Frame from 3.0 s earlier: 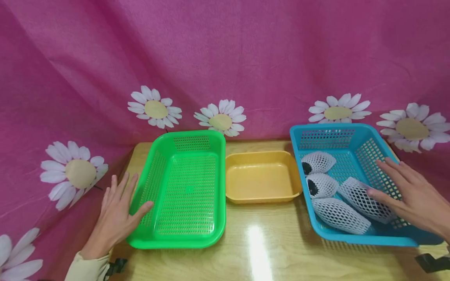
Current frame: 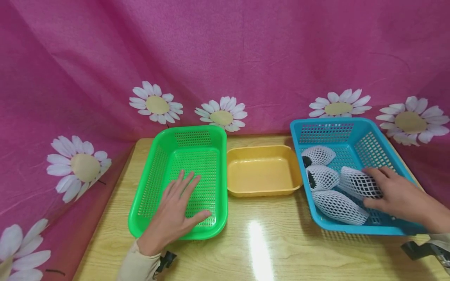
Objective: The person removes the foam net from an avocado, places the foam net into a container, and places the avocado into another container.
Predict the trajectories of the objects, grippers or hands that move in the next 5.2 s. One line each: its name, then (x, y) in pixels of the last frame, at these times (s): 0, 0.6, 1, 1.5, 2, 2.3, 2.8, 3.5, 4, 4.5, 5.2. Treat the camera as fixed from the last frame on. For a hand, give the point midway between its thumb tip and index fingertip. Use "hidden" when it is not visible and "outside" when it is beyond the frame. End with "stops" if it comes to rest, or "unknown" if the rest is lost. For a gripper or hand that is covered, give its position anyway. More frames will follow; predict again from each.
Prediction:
dark green avocado: (367, 185) (364, 180) (349, 180) (317, 192) (298, 204) (292, 210) (283, 215) (280, 218) (277, 221) (274, 226) (269, 231)
white foam net: (363, 183) (360, 178) (344, 177) (311, 189) (292, 202) (286, 208) (279, 213) (277, 218) (275, 220) (274, 226) (272, 233)
left hand: (210, 191) (220, 192) (228, 193) (243, 197) (253, 203) (260, 206) (262, 208) (264, 213) (264, 216) (266, 223) (265, 229)
right hand: (359, 183) (357, 179) (341, 179) (308, 188) (294, 201) (287, 207) (276, 213) (273, 214) (269, 217) (270, 224) (267, 232)

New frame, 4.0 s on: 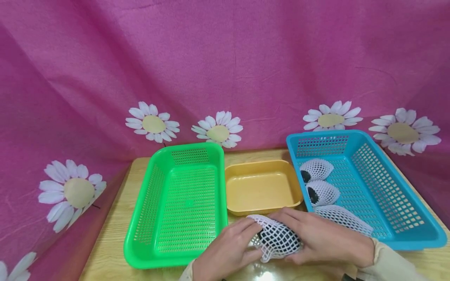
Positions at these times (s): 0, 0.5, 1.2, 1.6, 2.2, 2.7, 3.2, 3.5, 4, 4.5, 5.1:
dark green avocado: (280, 238) (277, 244) (272, 250) (272, 254) (272, 255) (271, 254) (270, 254) stops
white foam net: (278, 238) (277, 244) (275, 251) (275, 255) stops
left hand: (266, 234) (268, 240) (268, 248) (267, 250) (272, 251) (269, 250) (269, 251) (267, 249) (266, 250) stops
right hand: (272, 235) (273, 242) (269, 251) (269, 254) (269, 252) (269, 249) (272, 255) (274, 252) (279, 250) (279, 250) (272, 250)

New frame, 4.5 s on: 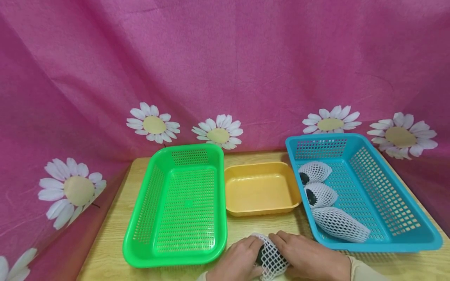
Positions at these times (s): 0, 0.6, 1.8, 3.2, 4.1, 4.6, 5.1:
right hand: (277, 250) (270, 251) (296, 259) (276, 241) (275, 240) (278, 239) (272, 246)

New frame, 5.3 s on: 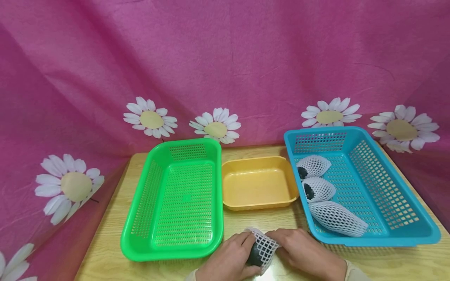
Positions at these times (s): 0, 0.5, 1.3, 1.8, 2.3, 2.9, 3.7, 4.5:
white foam net: (265, 247) (266, 243) (263, 242) (262, 241) (263, 232) (265, 201) (252, 179) (245, 178)
right hand: (271, 239) (276, 233) (274, 231) (274, 231) (275, 220) (274, 193) (263, 174) (257, 175)

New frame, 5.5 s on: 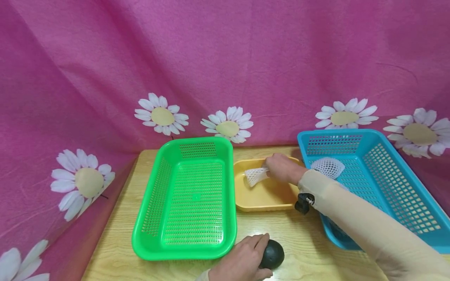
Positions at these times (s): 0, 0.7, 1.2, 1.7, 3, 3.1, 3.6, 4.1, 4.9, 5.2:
dark green avocado: (270, 254) (270, 254) (270, 254) (271, 254) (273, 252) (274, 252) (273, 252) (270, 246) (261, 237) (252, 231)
white foam net: (258, 176) (261, 182) (272, 187) stops
left hand: (272, 247) (272, 248) (272, 247) (274, 248) (279, 249) (280, 250) (281, 250) (278, 242) (268, 232) (260, 227)
right hand: (269, 172) (272, 187) (269, 183) (273, 188) (272, 224) (270, 225) (264, 234) (264, 236) (263, 229) (263, 228)

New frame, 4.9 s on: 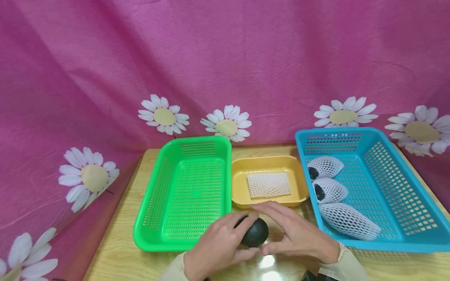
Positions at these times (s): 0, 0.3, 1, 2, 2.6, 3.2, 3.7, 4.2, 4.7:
dark green avocado: (253, 232) (245, 226) (225, 219) (193, 212) (184, 212) (177, 215) stops
left hand: (260, 227) (253, 222) (234, 215) (203, 208) (195, 208) (186, 209) (184, 212) (184, 212) (185, 204)
right hand: (255, 224) (255, 223) (249, 222) (240, 221) (237, 220) (238, 220) (238, 220) (239, 218) (247, 216)

